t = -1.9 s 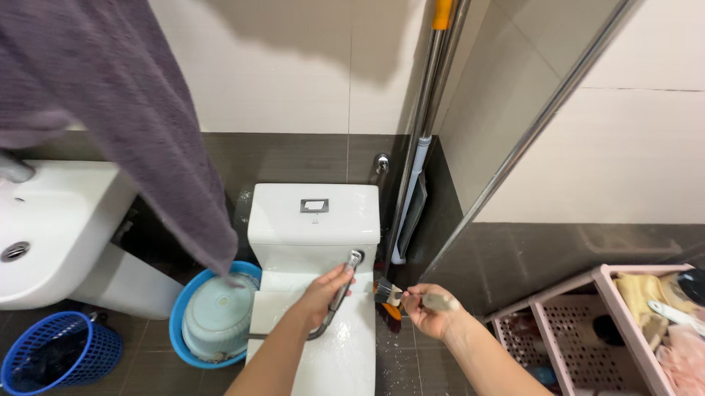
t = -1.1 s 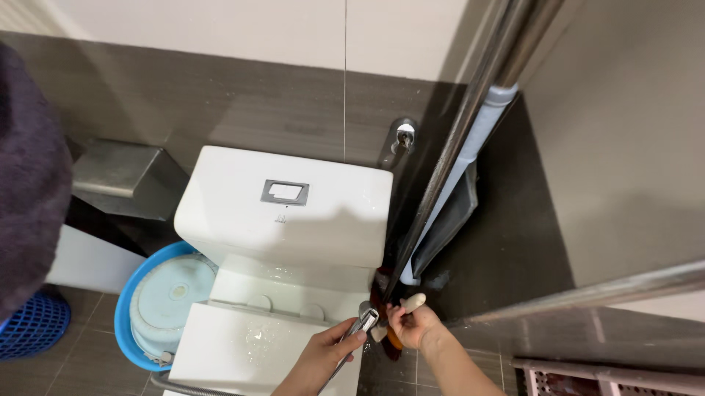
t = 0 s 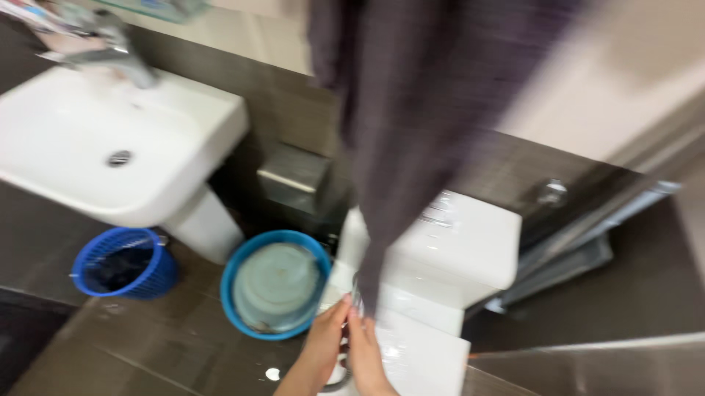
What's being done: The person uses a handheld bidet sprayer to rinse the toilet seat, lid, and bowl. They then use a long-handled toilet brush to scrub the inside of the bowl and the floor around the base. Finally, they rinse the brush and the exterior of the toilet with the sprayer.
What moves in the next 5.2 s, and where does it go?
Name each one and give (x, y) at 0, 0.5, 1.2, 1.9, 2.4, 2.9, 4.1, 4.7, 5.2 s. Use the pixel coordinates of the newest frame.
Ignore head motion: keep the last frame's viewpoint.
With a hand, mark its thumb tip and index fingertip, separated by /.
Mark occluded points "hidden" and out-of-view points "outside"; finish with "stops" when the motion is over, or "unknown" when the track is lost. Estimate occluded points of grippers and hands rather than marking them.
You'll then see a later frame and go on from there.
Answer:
chrome bidet sprayer: (354, 306) (282, 272) (263, 269) (238, 309) (227, 318) (239, 333) (292, 274) (298, 254) (283, 275)
blue basin with nested pale tub: (277, 285) (277, 285) (277, 285) (284, 278) (283, 288) (235, 326) (199, 305) stops
left hand: (346, 299)/(358, 304) (238, 290)/(257, 289) (235, 305)/(238, 302) (248, 315)/(248, 311) (244, 317)/(244, 314) (177, 354)/(179, 352) (299, 228)/(308, 236) (312, 216)/(323, 219) (308, 229)/(318, 238)
right hand: (354, 311)/(347, 320) (270, 281)/(269, 306) (251, 273)/(256, 296) (232, 315)/(231, 333) (225, 323)/(223, 340) (237, 342)/(234, 355) (281, 282)/(285, 296) (288, 263)/(286, 279) (273, 283)/(276, 298)

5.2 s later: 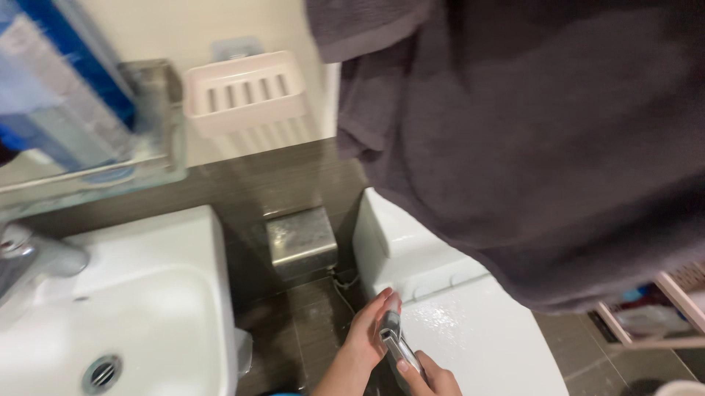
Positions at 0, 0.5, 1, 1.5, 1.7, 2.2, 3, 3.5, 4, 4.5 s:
chrome bidet sprayer: (398, 342) (435, 352) (530, 326) (562, 322) (552, 318) (448, 388) outside outside outside outside
left hand: (384, 291)/(391, 290) (431, 305)/(441, 306) (506, 277)/(511, 275) (514, 260)/(514, 253) (496, 263)/(494, 254) (458, 367)/(442, 337) (421, 374)/(424, 365) outside/(488, 382) outside outside
right hand: (402, 355)/(405, 363) (439, 370)/(442, 385) (537, 354)/(518, 363) (594, 344)/(566, 358) (568, 342)/(548, 360) outside outside outside outside outside

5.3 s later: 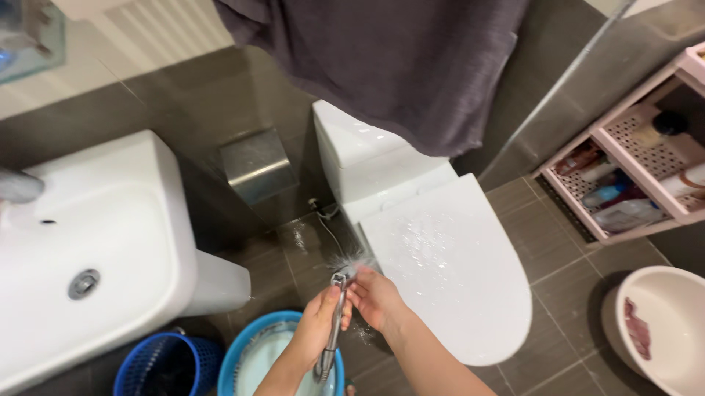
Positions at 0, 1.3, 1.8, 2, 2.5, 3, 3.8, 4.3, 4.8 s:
chrome bidet sprayer: (338, 297) (369, 264) (362, 277) (388, 277) (482, 324) outside outside (551, 339) (493, 235)
white toilet lid: (449, 267) (449, 267) (449, 267) (449, 267) (449, 267) (449, 267) (460, 288) (471, 199) (422, 143)
left hand: (334, 285)/(349, 299) (372, 270)/(380, 271) (366, 279)/(376, 280) (390, 285)/(398, 280) (451, 297)/(464, 322) (459, 376)/(478, 371) outside/(529, 382) (468, 192)/(491, 172) (399, 99)/(409, 63)
right hand: (359, 269)/(353, 267) (386, 261)/(362, 272) (376, 268)/(369, 262) (402, 278)/(386, 274) (481, 332)/(468, 326) outside outside (547, 357)/(524, 332) (489, 251)/(469, 245)

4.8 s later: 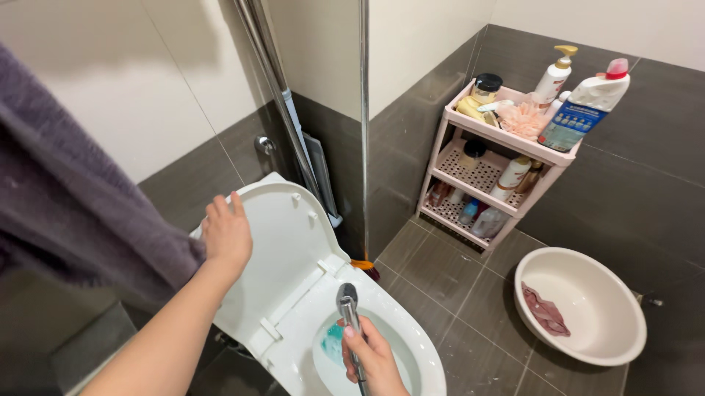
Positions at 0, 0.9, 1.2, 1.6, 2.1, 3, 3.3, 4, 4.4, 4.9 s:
chrome bidet sprayer: (349, 309) (278, 270) (292, 260) (302, 244) (287, 214) (274, 262) (272, 237) (273, 213) (274, 239) (330, 241)
left hand: (236, 225)/(231, 196) (273, 227)/(282, 229) (273, 244)/(280, 244) (277, 252)/(285, 249) (261, 220)/(281, 224) (208, 244)/(209, 236) (193, 251)/(195, 244) (212, 247)/(214, 240) (217, 240)/(220, 232) (252, 242)/(256, 235)
right hand: (348, 328)/(337, 326) (281, 281)/(271, 287) (297, 271)/(286, 279) (307, 250)/(294, 258) (296, 216)/(281, 231) (283, 248)/(278, 275) (284, 234)/(275, 261) (281, 218)/(276, 237) (278, 243)/(288, 257) (331, 240)/(326, 258)

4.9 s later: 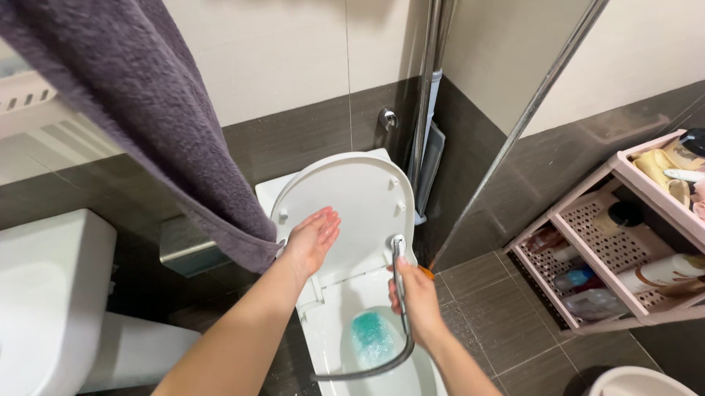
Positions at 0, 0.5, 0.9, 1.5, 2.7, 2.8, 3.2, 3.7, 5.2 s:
chrome bidet sprayer: (398, 260) (341, 314) (356, 329) outside outside outside outside outside (397, 275)
white toilet seat ring: (372, 341) (372, 341) (372, 341) (372, 341) (372, 341) (372, 341) (372, 341) outside (343, 234)
left hand: (324, 217)/(330, 211) (326, 286)/(328, 281) (347, 303)/(352, 298) (416, 359)/(420, 354) (319, 386)/(323, 382) (315, 382)/(319, 375) outside outside (300, 231)/(316, 203)
right hand: (400, 260)/(386, 274) (351, 315)/(338, 334) (362, 334)/(351, 348) outside outside outside outside outside (391, 294)/(377, 295)

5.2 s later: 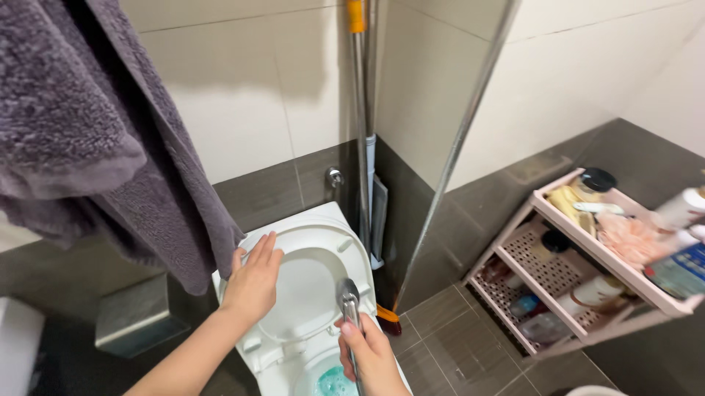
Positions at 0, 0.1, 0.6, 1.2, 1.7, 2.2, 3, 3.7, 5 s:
chrome bidet sprayer: (350, 306) (338, 294) (304, 270) (287, 270) (285, 308) (285, 338) (303, 256) (348, 271) (358, 285)
left hand: (263, 277)/(276, 250) (262, 269)/(268, 240) (290, 238)/(293, 234) (295, 239)/(299, 231) (242, 245)/(242, 240) (236, 255)/(239, 250) (261, 258)/(265, 251) (339, 260)/(350, 287) (360, 281)/(364, 297)
right hand: (346, 323)/(336, 327) (334, 311)/(328, 319) (298, 282)/(294, 296) (293, 278)/(285, 293) (285, 305)/(280, 329) (286, 332)/(282, 358) (306, 264)/(298, 278) (352, 269)/(336, 294) (394, 299)/(387, 298)

